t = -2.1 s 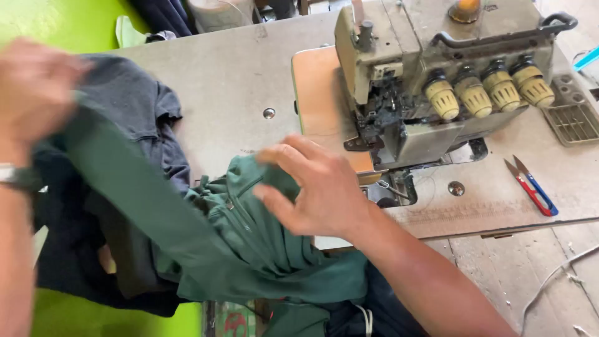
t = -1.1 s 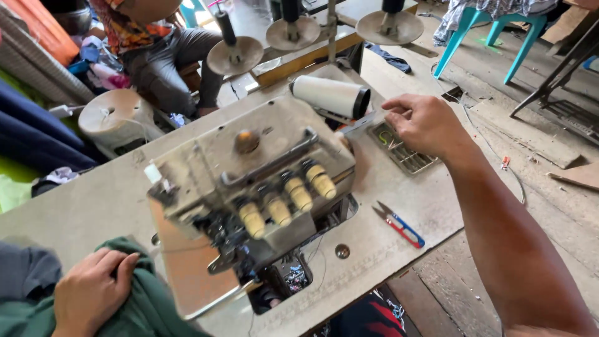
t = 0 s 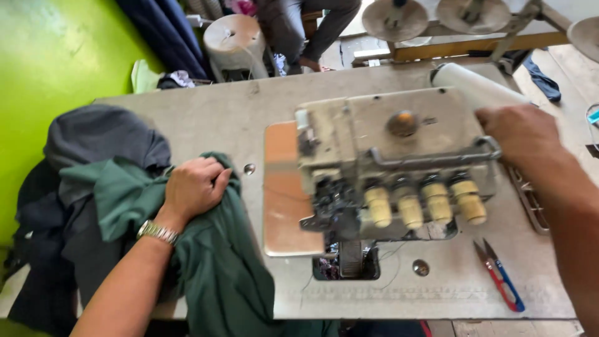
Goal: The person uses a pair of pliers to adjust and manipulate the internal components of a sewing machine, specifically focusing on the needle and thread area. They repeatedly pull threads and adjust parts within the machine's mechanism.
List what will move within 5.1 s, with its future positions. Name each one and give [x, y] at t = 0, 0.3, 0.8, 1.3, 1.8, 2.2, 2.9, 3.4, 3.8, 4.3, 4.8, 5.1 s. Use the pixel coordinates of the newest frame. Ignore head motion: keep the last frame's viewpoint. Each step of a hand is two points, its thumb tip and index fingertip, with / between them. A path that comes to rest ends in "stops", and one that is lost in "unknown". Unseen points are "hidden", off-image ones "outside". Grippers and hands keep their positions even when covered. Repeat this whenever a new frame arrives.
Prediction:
green shirt: [201, 234] [190, 263] [169, 257] stops
metal tweezers: hidden hidden [335, 229] [315, 215] [316, 210] [316, 215] [321, 210] [326, 222] [365, 252] [341, 247] [286, 230] [326, 248]
left hand: [230, 172]/[218, 182] [213, 175]/[200, 187] [208, 186]/[197, 199] [206, 191]/[195, 203] [207, 190]/[197, 201] [207, 189]/[198, 200] [263, 207]/[271, 203] [277, 209]/[283, 207] [265, 194]/[280, 206] [270, 206]/[266, 214] [268, 225]/[281, 227] [271, 312]/[284, 328]

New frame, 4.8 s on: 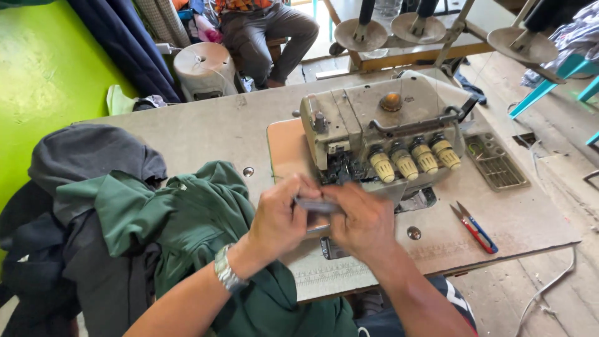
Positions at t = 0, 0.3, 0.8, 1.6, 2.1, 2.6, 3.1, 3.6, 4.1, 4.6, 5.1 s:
metal tweezers: [318, 206] [355, 221] [427, 250] [450, 266] [463, 275] [422, 276] [429, 274] [486, 229] [497, 213] [497, 213] [501, 216]
red and blue thread snips: [475, 229] [475, 229] [475, 229] [478, 227] [443, 245] [389, 273] [387, 261] [462, 219] [482, 207] stops
left hand: [305, 198]/[318, 200] [322, 257]/[332, 270] [354, 226]/[351, 231] [332, 247]/[331, 249] [349, 272]/[346, 277] [350, 253]/[337, 267] [349, 246]/[341, 253] [329, 197]/[328, 201] [320, 187]/[323, 191] [321, 183]/[324, 186] [319, 187]/[323, 191]
right hand: [342, 207]/[321, 199] [353, 261]/[345, 261] [395, 252]/[385, 253] [485, 232]/[487, 225] [440, 280]/[417, 272] [377, 282]/[374, 276] [390, 268]/[374, 258] [458, 229]/[460, 222] [480, 211]/[487, 196] stops

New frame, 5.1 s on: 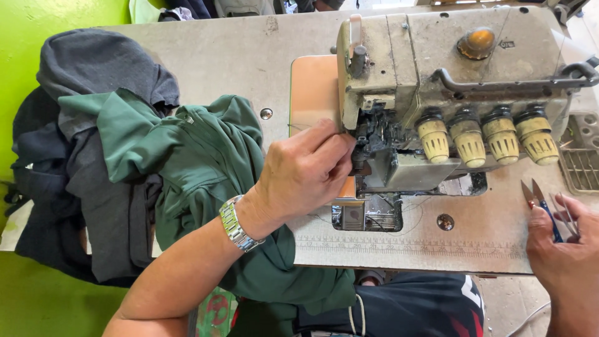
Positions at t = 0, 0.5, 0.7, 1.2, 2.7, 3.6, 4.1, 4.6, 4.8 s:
metal tweezers: [569, 221] [566, 223] [565, 221] [565, 220] [392, 159] [390, 156] [388, 152] [399, 153] [408, 157]
left hand: [339, 145]/[342, 151] [340, 147]/[345, 149] [337, 149]/[342, 151] [337, 148]/[342, 150] [339, 144]/[347, 147] [342, 147]/[347, 143] [342, 146]/[348, 143] [355, 143]/[353, 136] [354, 143]/[355, 135]
right hand: [538, 210]/[561, 196] [538, 210]/[559, 197] [540, 210]/[560, 196] [540, 211]/[559, 195] [413, 181]/[408, 164] [426, 175]/[405, 158] [434, 174]/[401, 158] [421, 173]/[410, 155] [429, 173]/[419, 163]

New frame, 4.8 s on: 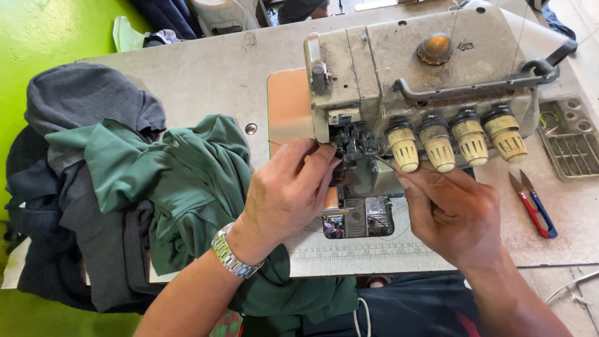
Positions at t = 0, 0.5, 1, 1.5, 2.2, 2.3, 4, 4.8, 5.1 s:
metal tweezers: [388, 165] [366, 160] [364, 159] [382, 171] hidden hidden hidden hidden hidden
left hand: [330, 158]/[330, 150] [331, 157]/[328, 149] [330, 156]/[328, 148] [332, 158]/[330, 148] [355, 249]/[351, 248] [362, 263]/[359, 261] [375, 299]/[382, 304] [377, 292]/[379, 291] [375, 289]/[378, 290]
right hand: [411, 178]/[399, 170] [409, 168]/[381, 159] [410, 175]/[376, 162] [416, 189]/[399, 177] [579, 194]/[571, 194] [598, 133]/[580, 142] unknown

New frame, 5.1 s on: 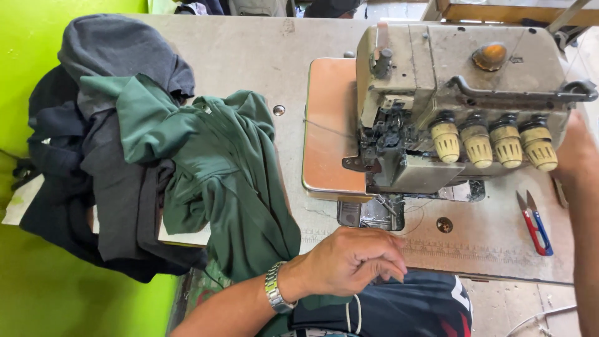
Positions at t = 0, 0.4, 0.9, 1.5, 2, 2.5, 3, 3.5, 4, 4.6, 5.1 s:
metal tweezers: hidden hidden hidden [380, 167] [378, 167] [377, 166] [374, 181] [402, 215] [435, 230] [416, 225] [402, 227]
left hand: [401, 268]/[403, 271] [396, 260]/[397, 269] [393, 263]/[396, 267] [368, 260]/[378, 268] [331, 257]/[339, 260] [305, 242]/[313, 249] [284, 218]/[298, 224] [342, 206]/[349, 211] [366, 218]/[371, 220] [354, 231]/[358, 230] [366, 223]/[375, 219]
right hand: [534, 122]/[530, 105] [543, 118]/[537, 123] [546, 200]/[544, 218] [412, 179]/[394, 129] [394, 177]/[397, 131] [387, 178]/[399, 129] [388, 188]/[379, 143] [416, 242]/[396, 220] [402, 254]/[410, 219] [374, 220]/[376, 229] [406, 251]/[398, 225]

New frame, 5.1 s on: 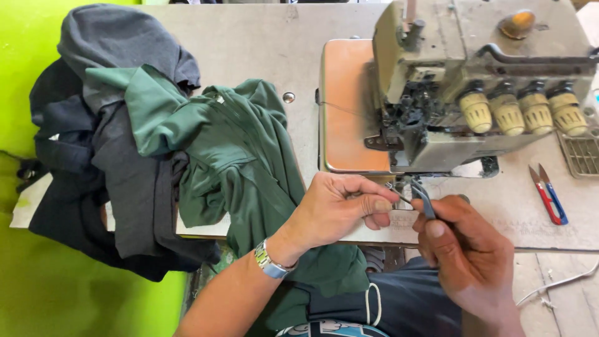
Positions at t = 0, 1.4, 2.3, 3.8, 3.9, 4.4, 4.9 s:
metal tweezers: [426, 204] [409, 209] [408, 205] [400, 202] [428, 205] [434, 187] [425, 217]
left hand: [389, 203]/[396, 200] [390, 185]/[398, 189] [390, 185]/[398, 189] [351, 172]/[364, 155] [353, 181]/[360, 142] [329, 186]/[337, 167] [356, 168]/[364, 134]
right hand: [432, 227]/[421, 203] [418, 225]/[405, 209] [412, 219]/[402, 201] [393, 196]/[397, 195] [413, 190]/[416, 191] [423, 170]/[429, 176] [411, 199]/[418, 204]

